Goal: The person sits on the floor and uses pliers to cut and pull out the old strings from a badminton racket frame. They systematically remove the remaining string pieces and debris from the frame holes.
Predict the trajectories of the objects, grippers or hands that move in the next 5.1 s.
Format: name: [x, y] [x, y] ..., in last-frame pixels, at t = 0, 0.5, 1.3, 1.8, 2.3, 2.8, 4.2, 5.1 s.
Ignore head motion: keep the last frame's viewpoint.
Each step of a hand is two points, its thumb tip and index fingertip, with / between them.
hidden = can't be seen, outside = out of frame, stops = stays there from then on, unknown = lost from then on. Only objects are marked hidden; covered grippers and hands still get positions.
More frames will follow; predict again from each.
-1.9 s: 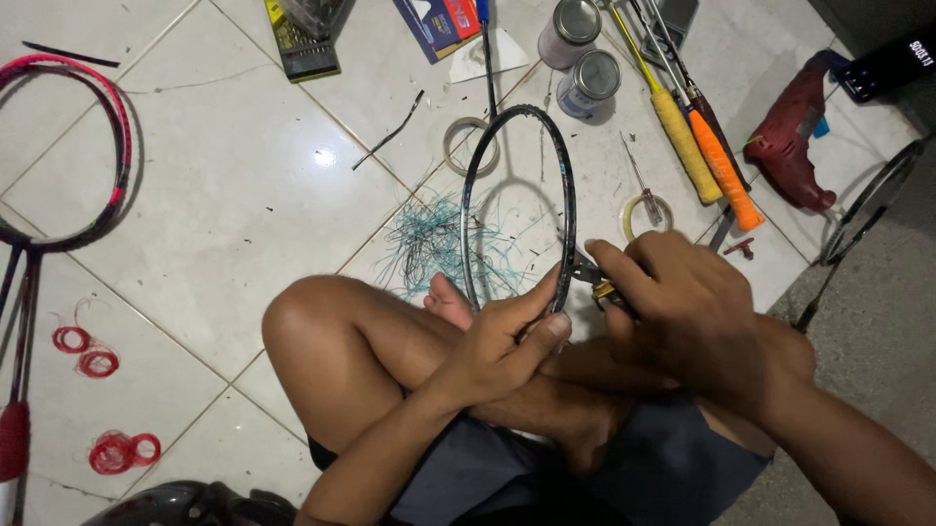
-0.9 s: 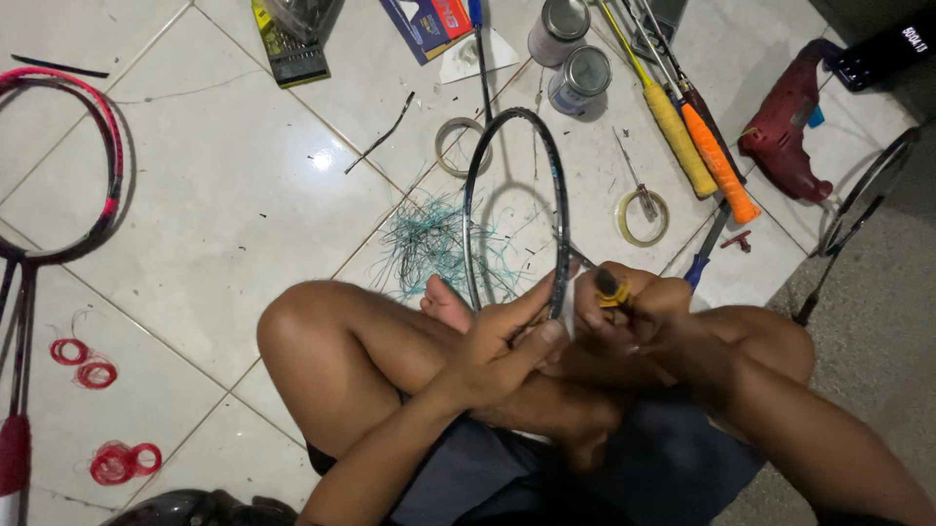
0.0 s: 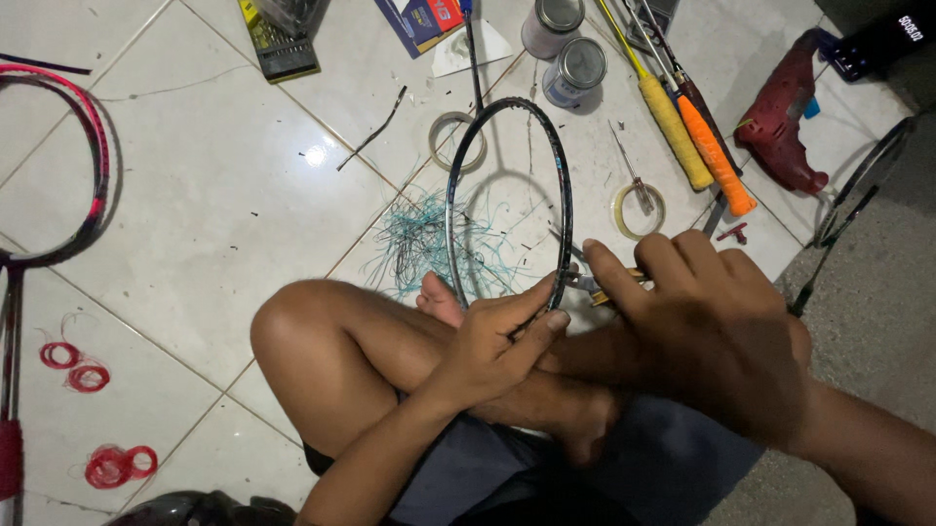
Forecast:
black badminton racket with blue grip: [507, 183] [498, 185] [503, 182] [499, 184] [494, 182] [491, 181] [469, 150] [627, 271]
yellow and black cutting pliers: [603, 286] [588, 288] [594, 293] [586, 291] [599, 289] [585, 286] [577, 233] [579, 235]
left hand: [560, 317]/[572, 286] [551, 317]/[564, 281] [548, 318]/[562, 267] [546, 319]/[555, 273] [542, 319]/[547, 264] [534, 311]/[549, 260] [413, 272]/[451, 246] [523, 243]/[503, 228]
right hand: [566, 330]/[600, 249] [614, 311]/[603, 287] [539, 348]/[580, 247] [539, 332]/[576, 253] [601, 316]/[566, 275] [565, 323]/[558, 246] [588, 213]/[589, 185] [705, 267]/[679, 270]

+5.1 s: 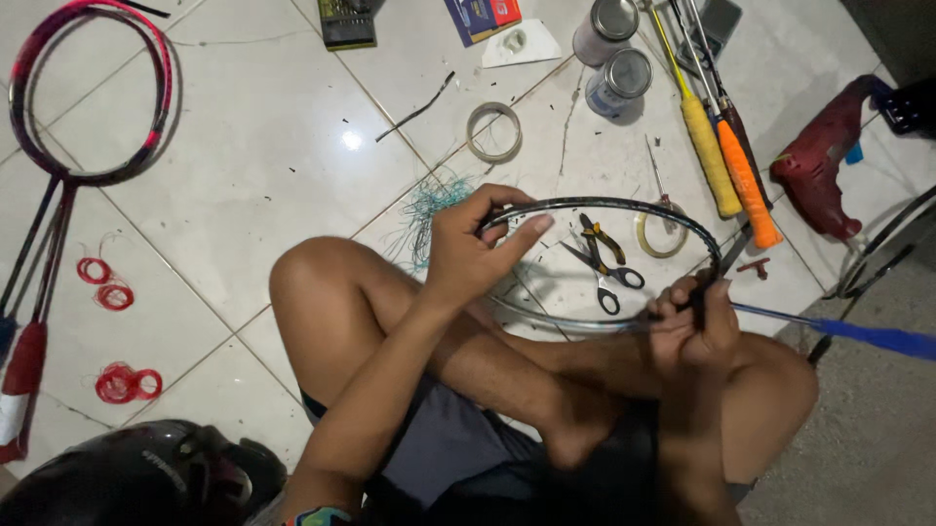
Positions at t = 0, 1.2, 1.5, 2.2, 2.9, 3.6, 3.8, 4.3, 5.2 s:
black badminton racket with blue grip: [643, 270] [793, 287] [774, 294] [759, 275] [759, 285] [759, 286] [752, 286] [751, 293] [743, 297]
left hand: [547, 220]/[531, 203] [713, 225]/[730, 193] [699, 243]/[713, 232] [688, 298]/[643, 262] [658, 310]/[642, 295] [686, 325]/[638, 299] [677, 323]/[627, 299] [679, 321]/[632, 297] [657, 313]/[615, 283]
right hand: [722, 285]/[696, 284] [818, 241]/[809, 225] [775, 260]/[779, 239] [754, 308]/[771, 298] [785, 333]/[783, 326] [775, 345]/[784, 331] [770, 341]/[775, 327] [771, 348]/[775, 328] [753, 341]/[772, 328]

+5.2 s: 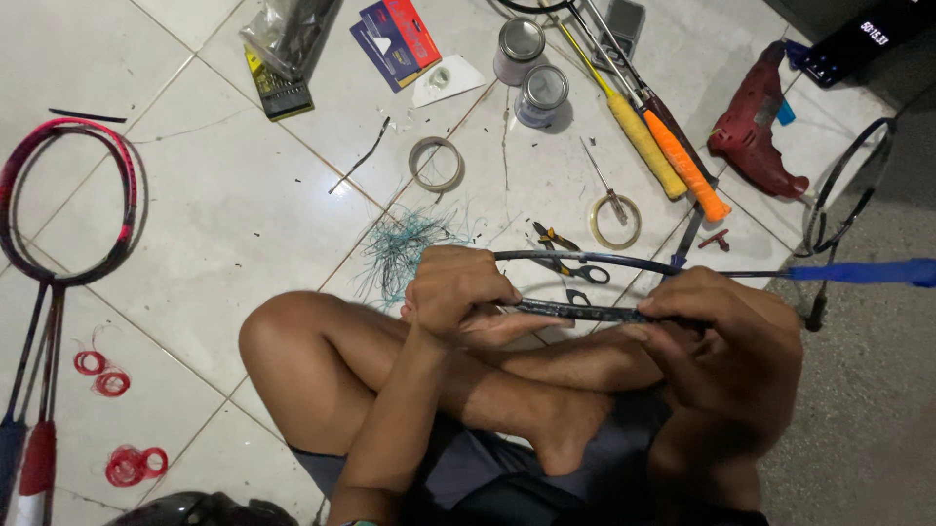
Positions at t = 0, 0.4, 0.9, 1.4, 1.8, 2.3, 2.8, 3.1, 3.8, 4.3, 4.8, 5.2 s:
black badminton racket with blue grip: [622, 286] [625, 292] [625, 316] [619, 307] [621, 293] [604, 258] [599, 259] [603, 260] [599, 261] [584, 217] [553, 211] [503, 209]
yellow and black cutting pliers: [556, 245] [556, 245] [556, 245] [556, 245] [556, 245] [556, 245] [556, 245] [556, 245] [557, 235] [545, 262] [561, 302] [594, 259]
left hand: [559, 314]/[511, 294] [565, 297]/[527, 276] [550, 244]/[557, 224] [549, 246]/[553, 235] [545, 253]/[545, 247] [538, 209]/[512, 172] [514, 190]/[475, 189] [513, 188]/[481, 183] [520, 212]/[480, 185] [462, 198]/[420, 175] [467, 188]/[420, 172] [458, 198]/[419, 176]
right hand: [632, 326]/[650, 310] [630, 297]/[654, 286] [644, 251]/[658, 246] [637, 254]/[651, 249] [627, 266]/[642, 256] [604, 244]/[616, 238] [612, 278]/[611, 253] [526, 314]/[533, 292] [551, 248]/[567, 240] [535, 276]/[547, 275] [578, 333]/[562, 291] [617, 306]/[573, 227]

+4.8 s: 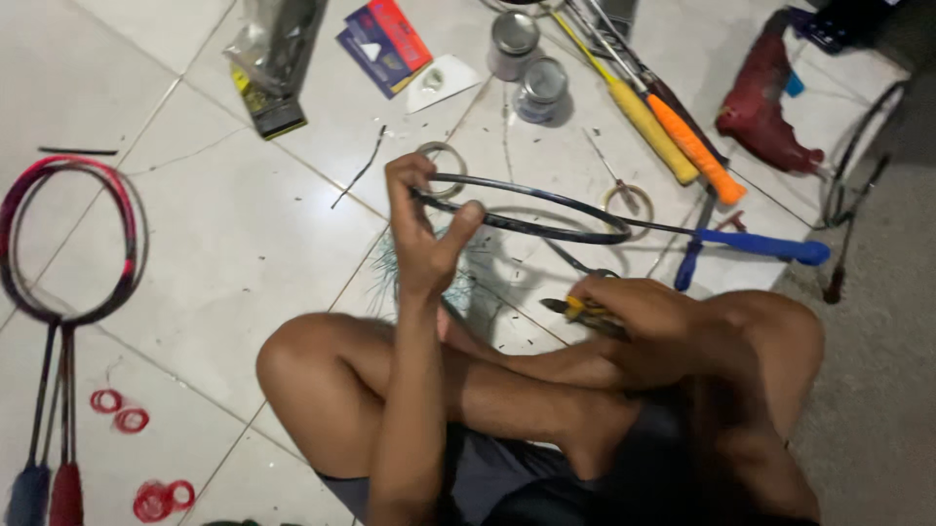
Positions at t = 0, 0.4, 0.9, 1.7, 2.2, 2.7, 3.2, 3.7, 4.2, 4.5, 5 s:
black badminton racket with blue grip: [570, 219] [522, 225] [513, 228] [525, 229] [533, 233] [543, 240] [584, 259] [562, 245] stops
yellow and black cutting pliers: [585, 311] [560, 280] [488, 281] [520, 276] [526, 278] [536, 275] [579, 258] [563, 281] [545, 283] [537, 284] [558, 275]
left hand: [478, 203]/[426, 189] [473, 219]/[428, 197] [485, 229]/[434, 208] [511, 234]/[464, 215] [518, 236]/[472, 216] [528, 244]/[483, 222] [547, 244]/[506, 222] [549, 244]/[509, 224] [556, 246]/[512, 225] [554, 246]/[513, 227] [546, 241]/[508, 226]
right hand: [605, 343]/[584, 298] [646, 313]/[593, 234] [621, 296]/[555, 220] [636, 272]/[573, 230] [639, 279]/[570, 226] [656, 274]/[585, 243] [670, 261]/[593, 232] [656, 291]/[596, 236] [634, 293]/[604, 234] [642, 301]/[613, 265] [650, 282]/[590, 230]

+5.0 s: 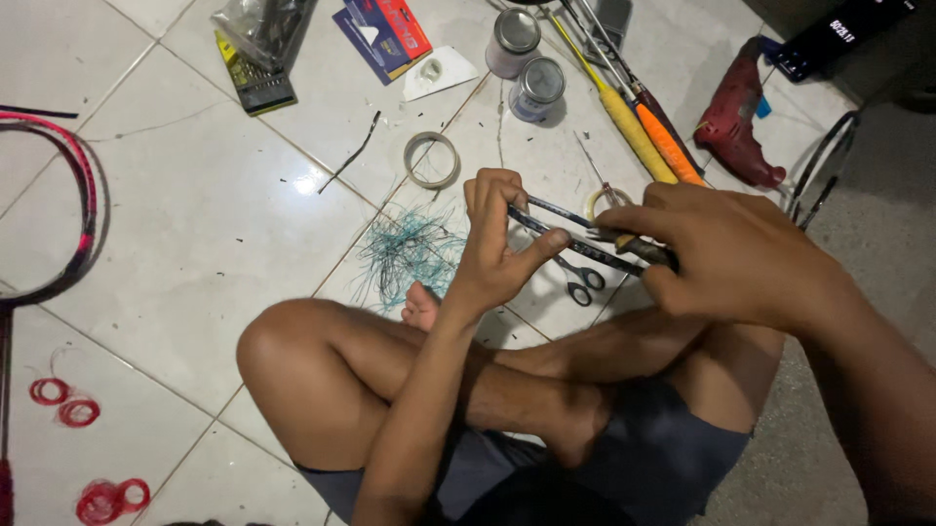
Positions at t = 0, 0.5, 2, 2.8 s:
black badminton racket with blue grip: [573, 237] [573, 231] [685, 102] outside
yellow and black cutting pliers: [629, 243] [621, 259] [770, 157] [796, 85]
left hand: [564, 228]/[524, 212] [571, 232]/[530, 213] outside [643, 64]/[625, 39]
right hand: [662, 271]/[600, 222] [662, 286]/[603, 233] [753, 145]/[765, 137] [783, 75]/[790, 70]

